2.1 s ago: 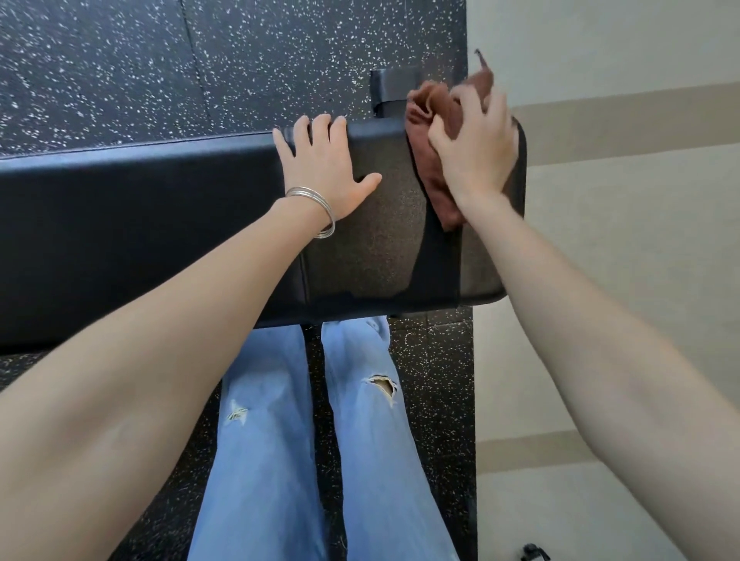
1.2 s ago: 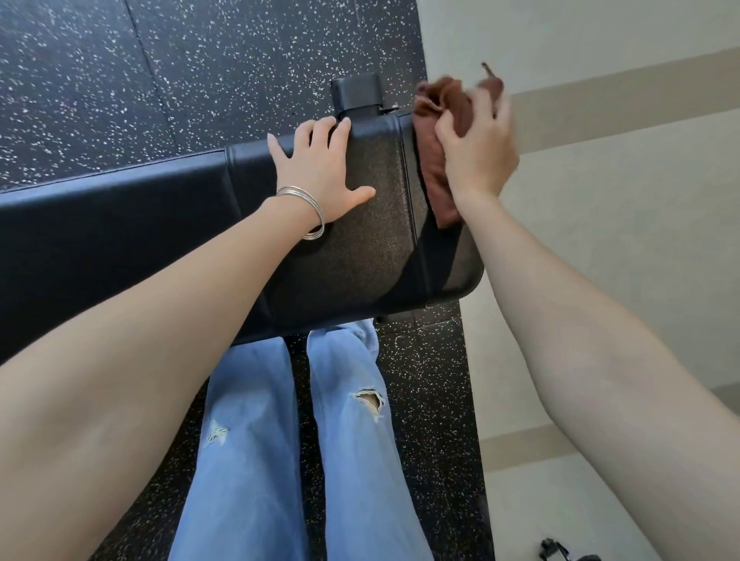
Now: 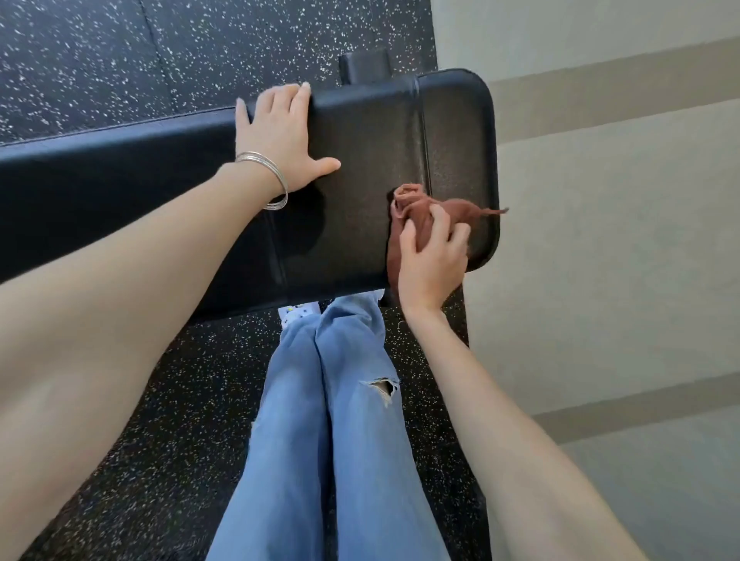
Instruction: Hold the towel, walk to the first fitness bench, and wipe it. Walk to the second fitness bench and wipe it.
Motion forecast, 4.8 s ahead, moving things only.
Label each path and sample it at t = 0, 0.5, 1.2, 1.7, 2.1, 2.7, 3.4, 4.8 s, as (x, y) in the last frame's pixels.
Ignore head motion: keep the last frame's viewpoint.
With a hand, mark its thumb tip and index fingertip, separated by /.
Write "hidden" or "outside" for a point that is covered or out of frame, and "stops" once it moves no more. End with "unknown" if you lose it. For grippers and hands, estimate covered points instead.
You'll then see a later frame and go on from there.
reddish-brown towel: (421, 222) (393, 101) (297, 163) (293, 337) (210, 504) hidden hidden hidden
left hand: (336, 158)/(301, 77) (311, 166)/(273, 82) (248, 228)/(209, 164) (238, 356)/(210, 304) outside/(2, 482) unknown
right hand: (411, 226)/(428, 214) (386, 50)/(405, 41) (287, 169)/(298, 150) (285, 345)/(291, 317) (120, 521)/(148, 429) unknown

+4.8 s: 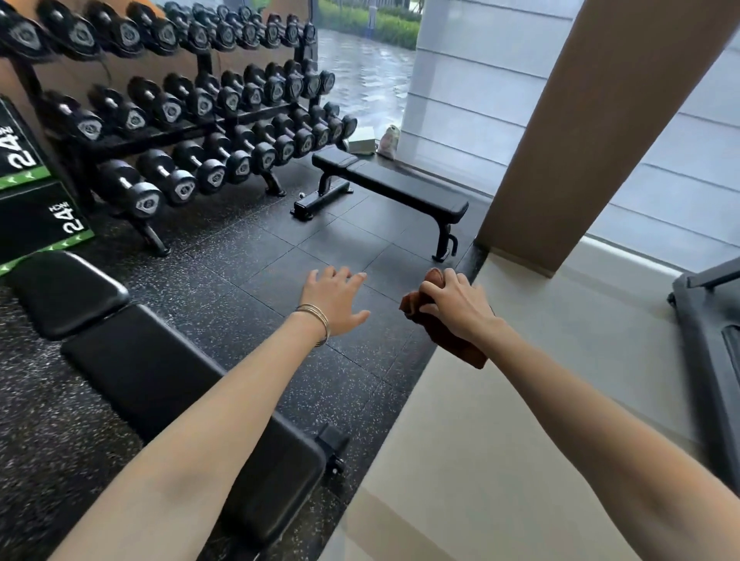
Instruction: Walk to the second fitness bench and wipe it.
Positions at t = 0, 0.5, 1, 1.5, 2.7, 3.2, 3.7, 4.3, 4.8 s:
reddish-brown towel: (430, 317) (475, 284) (479, 232) (494, 191) (461, 148) (462, 129) (461, 149) (455, 176) (449, 196)
left hand: (370, 306)/(363, 267) (427, 273)/(420, 244) (444, 219)/(440, 197) (463, 181)/(455, 165) (440, 136)/(438, 126) (444, 122)/(441, 115) (446, 136)/(445, 133) (441, 172)/(440, 171) (440, 193)/(441, 191)
right hand: (421, 302)/(422, 287) (469, 270)/(469, 260) (473, 220)/(475, 213) (489, 181)/(489, 175) (457, 143)/(457, 140) (461, 125)/(461, 124) (460, 145)/(462, 146) (454, 174)/(456, 176) (446, 196)/(448, 197)

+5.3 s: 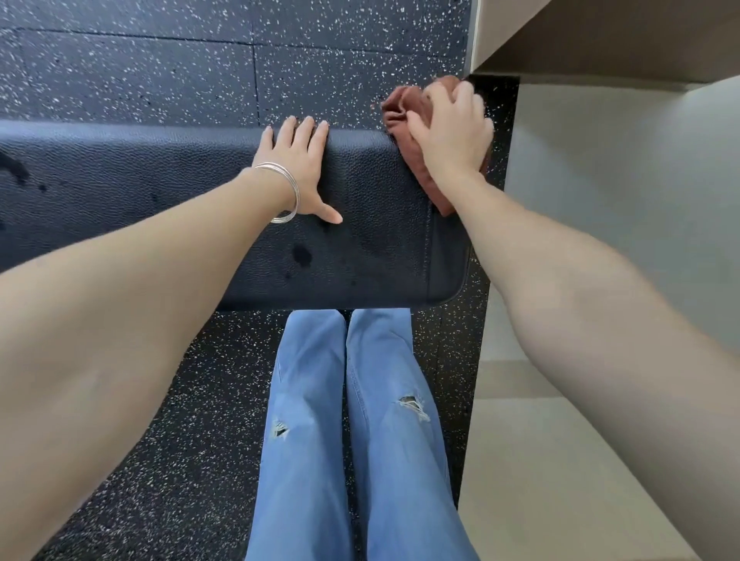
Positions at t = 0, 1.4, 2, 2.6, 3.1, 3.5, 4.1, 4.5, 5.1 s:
reddish-brown towel: (416, 136) (428, 175) (415, 257) (363, 260) (281, 241) (344, 158) (379, 158) (297, 161) (238, 222)
left hand: (342, 219)/(320, 116) (344, 254)/(331, 173) (314, 298)/(310, 232) (261, 285)/(248, 225) (211, 277)/(186, 212) (228, 256)/(201, 189) (208, 223)/(170, 145) (209, 225)/(172, 147) (187, 289)/(173, 222)
right hand: (414, 110)/(431, 101) (433, 149)/(448, 134) (416, 248)/(431, 233) (357, 281)/(368, 254) (271, 261)/(284, 231) (332, 121)/(363, 114) (377, 127)/(405, 126) (291, 166)/(302, 144) (230, 244)/(241, 225)

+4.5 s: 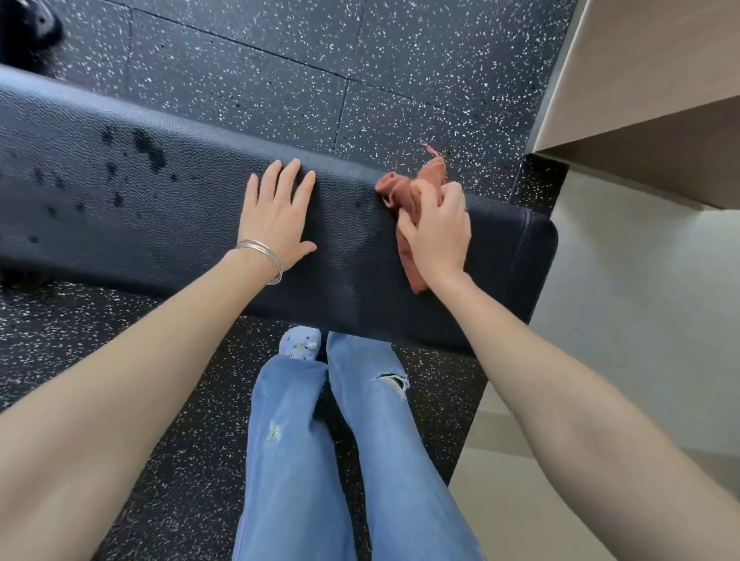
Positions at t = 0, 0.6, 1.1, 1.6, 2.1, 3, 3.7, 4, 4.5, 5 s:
reddish-brown towel: (412, 208) (342, 248) (443, 329) (346, 292) (303, 192) (364, 171) (364, 201) (198, 122) (293, 175) (186, 154)
left hand: (312, 244)/(305, 169) (275, 297)/(283, 234) (252, 306)/(266, 253) (192, 307)/(207, 262) (215, 248)/(221, 192) (229, 230)/(234, 164) (163, 179)/(169, 120) (71, 134)/(64, 73) (54, 128)/(56, 70) (23, 123)/(18, 58)
right hand: (406, 211)/(419, 195) (329, 266)/(343, 251) (451, 320)/(473, 326) (341, 289)/(367, 282) (297, 177)/(314, 160) (363, 136)/(384, 130) (371, 176)/(397, 178) (183, 111)/(212, 107) (291, 147)/(332, 153) (178, 145)/(202, 132)

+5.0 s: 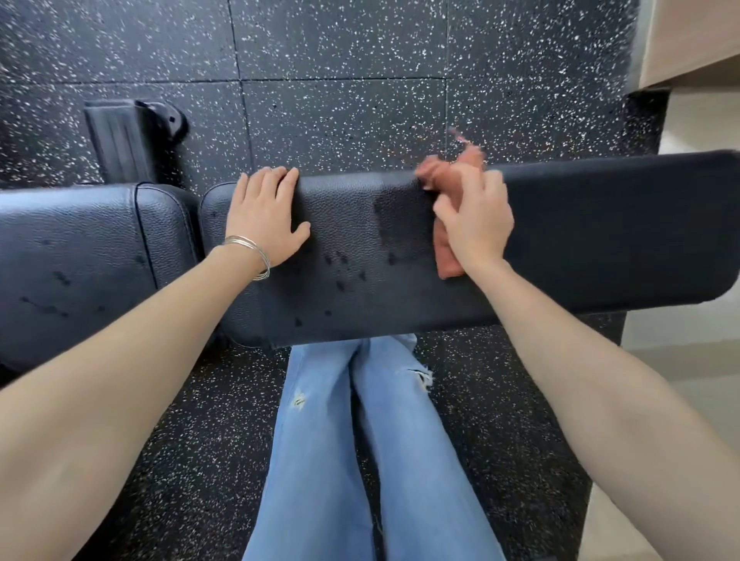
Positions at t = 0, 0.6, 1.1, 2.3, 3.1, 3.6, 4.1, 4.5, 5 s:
reddish-brown towel: (449, 202) (435, 265) (492, 278) (476, 273) (439, 225) (308, 194) (302, 176) (273, 248) (251, 212)
left hand: (308, 220)/(290, 166) (346, 254)/(326, 196) (377, 292)/(359, 237) (275, 280)/(270, 224) (236, 259)/(222, 175) (235, 262)/(221, 175) (236, 260)/(209, 173) (234, 259)/(208, 172) (233, 255)/(196, 177)
right hand: (444, 197)/(457, 178) (431, 282)/(438, 259) (480, 291)/(509, 273) (470, 271)/(497, 260) (448, 208)/(492, 202) (301, 185)/(314, 162) (293, 158)/(319, 156) (269, 272)/(279, 250) (243, 214)/(259, 193)

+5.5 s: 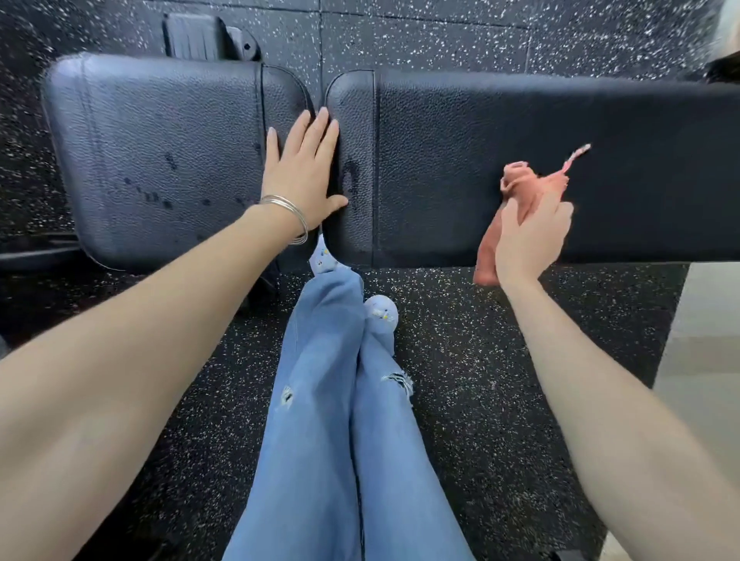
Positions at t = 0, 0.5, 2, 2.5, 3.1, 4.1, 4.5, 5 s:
reddish-brown towel: (518, 208) (409, 237) (341, 193) (349, 126) (360, 101) (215, 191) (264, 104) (235, 95)
left hand: (344, 198)/(330, 116) (315, 245)/(311, 172) (277, 201)/(266, 99) (279, 201)/(265, 99) (278, 196)/(266, 107) (185, 246)/(116, 164) (169, 232)/(99, 128) (171, 229)/(102, 121)
right hand: (512, 203)/(554, 186) (414, 272)/(420, 239) (333, 218)/(347, 189) (346, 131)/(365, 111) (355, 65)/(379, 40) (207, 208)/(201, 167) (245, 83)/(263, 54) (219, 84)/(235, 47)

